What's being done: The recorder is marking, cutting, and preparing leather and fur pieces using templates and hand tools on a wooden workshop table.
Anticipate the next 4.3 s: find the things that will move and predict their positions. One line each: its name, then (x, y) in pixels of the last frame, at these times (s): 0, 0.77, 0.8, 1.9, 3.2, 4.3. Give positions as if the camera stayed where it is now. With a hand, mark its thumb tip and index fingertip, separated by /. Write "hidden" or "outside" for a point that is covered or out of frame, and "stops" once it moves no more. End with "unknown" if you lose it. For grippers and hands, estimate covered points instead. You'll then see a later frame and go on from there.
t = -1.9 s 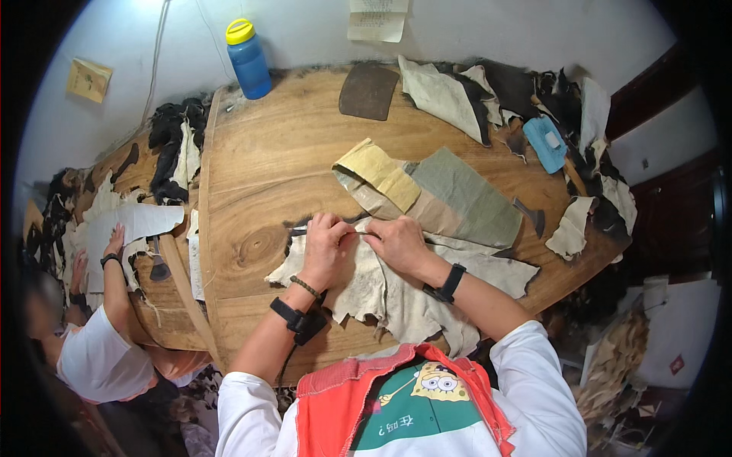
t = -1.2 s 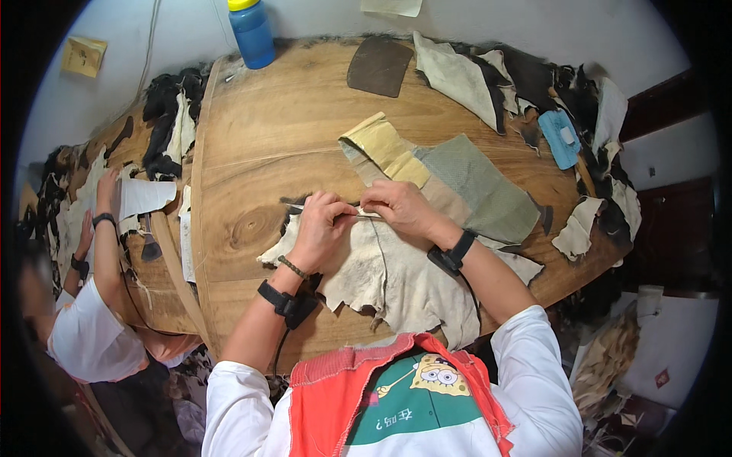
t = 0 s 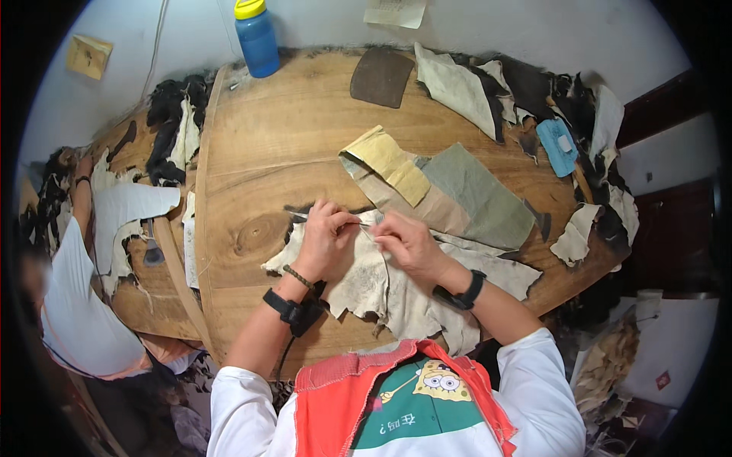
left hand: (352, 228)/(352, 221) (342, 234)/(359, 226) (342, 232)/(357, 224) (345, 221)/(350, 214) (337, 232)/(364, 214) (333, 238)/(363, 220)
right hand: (377, 241)/(381, 237) (373, 220)/(369, 221) (372, 221)/(370, 222) (373, 223)/(376, 220) (370, 221)/(369, 223) (373, 214)/(370, 219)

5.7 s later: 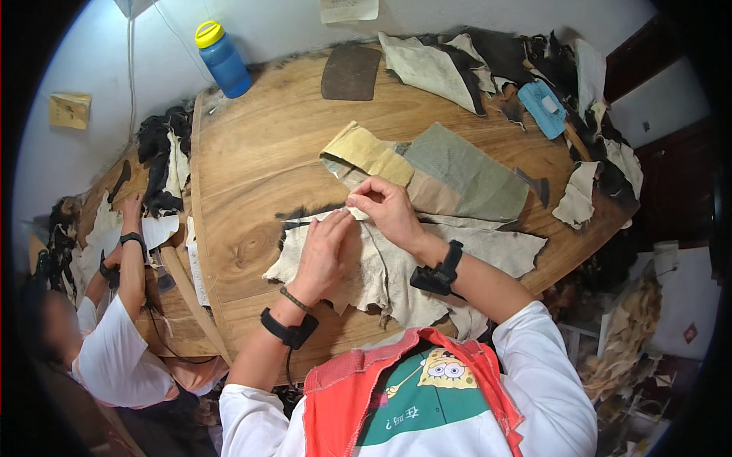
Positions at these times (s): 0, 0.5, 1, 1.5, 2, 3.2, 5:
large cream fur-backed hide: (391, 268) (399, 260) (406, 263) (407, 263) (411, 261) (409, 252) (409, 252)
sewing needle with thread: (345, 206) (399, 193) (396, 212) (401, 224) (486, 223) (493, 310) (481, 375)
left hand: (345, 245)/(352, 219) (364, 251)/(353, 210) (383, 266)/(374, 224) (388, 263)/(395, 227) (398, 254)/(386, 219) (492, 317)/(489, 313) (387, 291)/(401, 288)
right hand: (351, 200)/(353, 202) (401, 191)/(403, 194) (403, 214)/(404, 211) (411, 229)/(412, 225) (491, 230)/(490, 228) (501, 304)/(499, 305) (485, 375)/(485, 372)

